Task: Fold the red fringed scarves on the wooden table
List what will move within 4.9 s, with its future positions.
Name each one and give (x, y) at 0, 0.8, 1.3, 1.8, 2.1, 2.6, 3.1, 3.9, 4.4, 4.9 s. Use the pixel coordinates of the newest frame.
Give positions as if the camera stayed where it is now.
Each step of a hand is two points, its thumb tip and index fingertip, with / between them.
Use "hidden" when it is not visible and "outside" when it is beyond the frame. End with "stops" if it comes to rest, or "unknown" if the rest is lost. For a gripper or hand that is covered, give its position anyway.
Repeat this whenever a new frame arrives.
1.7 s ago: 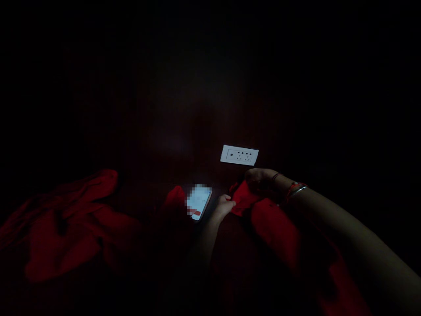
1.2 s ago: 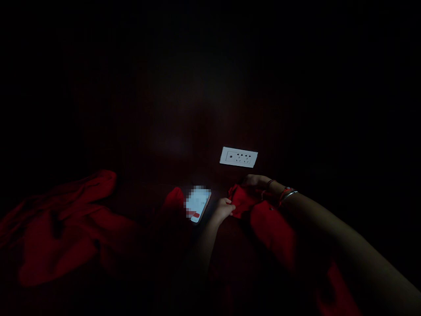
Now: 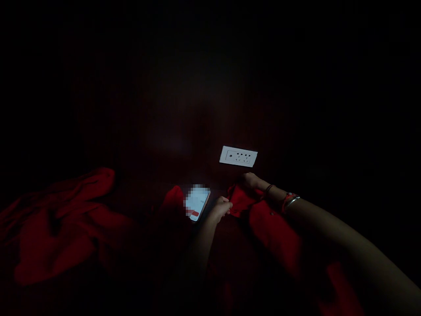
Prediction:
red fringed scarf: (102, 228) (102, 228) (130, 253) (145, 249) (142, 252) (154, 264) (158, 271) outside outside outside
red fringed scarf: (283, 239) (302, 271) outside stops
left hand: (231, 206)/(230, 203) (227, 202)/(225, 199) (167, 226)/(173, 212) (144, 237)/(144, 231) (135, 233)/(138, 229) (144, 245)/(146, 234) (117, 230)/(119, 223) (167, 280)/(176, 247) (164, 284)/(174, 270) (143, 266)/(153, 256)
right hand: (242, 183)/(238, 178) (244, 200)/(245, 187) (196, 253)/(200, 232) (203, 243)/(201, 237) (223, 230)/(221, 220) (220, 240)/(220, 231) (259, 232)/(254, 216) (217, 250)/(210, 255) (223, 310)/(215, 276) (214, 254)/(204, 253)

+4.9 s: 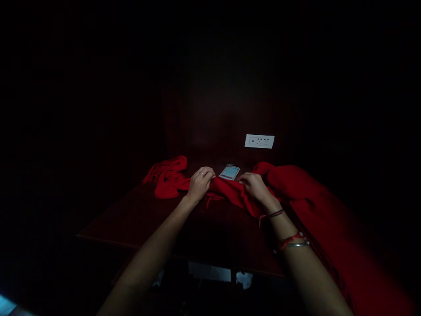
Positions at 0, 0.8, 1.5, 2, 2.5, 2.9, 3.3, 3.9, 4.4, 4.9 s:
red fringed scarf: (220, 190) (225, 211) (229, 214) (233, 200) (230, 218) (239, 213) (235, 212) (234, 213) (233, 205) (230, 209)
left hand: (213, 175)/(215, 177) (217, 224)/(216, 220) (214, 208)/(212, 209) (193, 193)/(197, 186) (227, 217)/(225, 216) (235, 201)/(235, 202) (209, 204)/(208, 205) (226, 224)/(220, 218) (203, 192)/(199, 196) (212, 190)/(211, 192)
right hand: (242, 182)/(237, 183) (236, 213)/(236, 208) (241, 209)/(242, 205) (264, 179)/(263, 177) (239, 215)/(239, 211) (247, 180)/(246, 180) (264, 183)/(259, 183) unknown

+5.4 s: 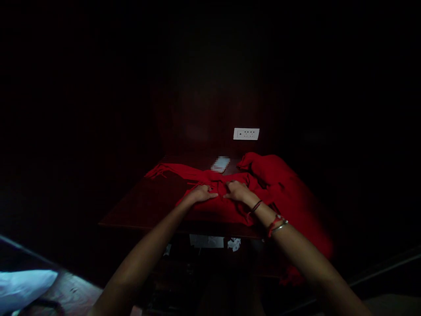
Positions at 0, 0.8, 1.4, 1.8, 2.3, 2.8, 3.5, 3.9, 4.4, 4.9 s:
red fringed scarf: (218, 198) (218, 187) (209, 196) (217, 200) (223, 186) (227, 199) (195, 196) (205, 184) (199, 195) (211, 189)
left hand: (212, 196)/(210, 195) (187, 176)/(187, 180) (198, 181)/(195, 178) (203, 187)/(204, 185) (170, 172)/(177, 172) (217, 182)/(216, 172) (204, 169)/(202, 164) (194, 158)/(195, 156) (216, 174)/(212, 170) (190, 164)/(191, 164)
right hand: (225, 193)/(227, 185) (269, 168)/(267, 168) (210, 170)/(208, 166) (233, 181)/(232, 174) (260, 160)/(260, 159) (251, 177)/(252, 173) (217, 178)/(221, 175) (242, 157)/(240, 156) (223, 175)/(225, 169) (251, 167)/(249, 167)

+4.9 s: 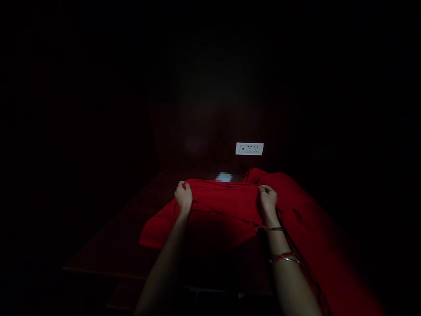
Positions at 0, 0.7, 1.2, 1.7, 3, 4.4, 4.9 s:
red fringed scarf: (210, 215) (209, 223) (210, 220) (213, 212) (214, 216) (210, 218) (210, 222)
left hand: (186, 185)/(188, 184) (215, 194)/(217, 194) (202, 192)/(203, 181) (191, 184)/(192, 185) (203, 186)/(206, 185) (204, 193)/(203, 185) (202, 194)/(207, 191)
right hand: (258, 189)/(255, 188) (232, 195)/(229, 196) (239, 192)/(240, 184) (252, 185)/(250, 185) (256, 194)/(253, 190) (234, 170)/(231, 171) (244, 183)/(240, 173)

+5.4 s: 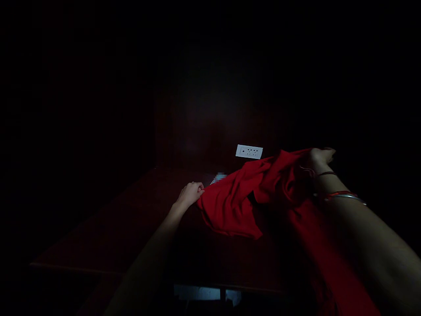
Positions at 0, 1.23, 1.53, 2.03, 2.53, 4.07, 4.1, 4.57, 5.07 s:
red fringed scarf: (240, 195) (244, 176) (235, 212) (228, 212) (256, 223) (222, 217) (223, 213) (220, 221) hidden
left hand: (203, 191)/(204, 191) (189, 176)/(192, 168) (209, 205)/(211, 203) (213, 195)/(214, 195) (225, 249)/(221, 248) (195, 197)/(197, 194) (189, 194)/(191, 192) (194, 206)/(192, 197) unknown
right hand: (293, 144)/(292, 141) (300, 141)/(297, 136) (281, 178)/(273, 175) (230, 180)/(229, 185) (282, 168)/(280, 169) (241, 180)/(238, 179) (246, 175)/(244, 175) (226, 187)/(223, 184) (210, 210)/(203, 192)

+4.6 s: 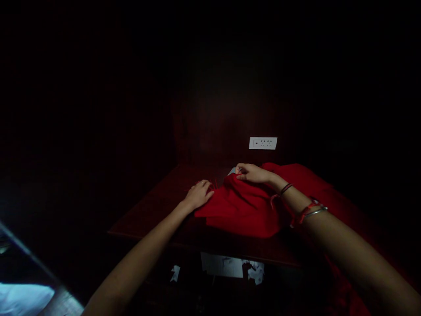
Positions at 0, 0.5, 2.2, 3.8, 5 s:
red fringed scarf: (236, 206) hidden (199, 203) (219, 189) (220, 193)
right hand: (238, 176)/(236, 174) (225, 196)/(219, 182) unknown

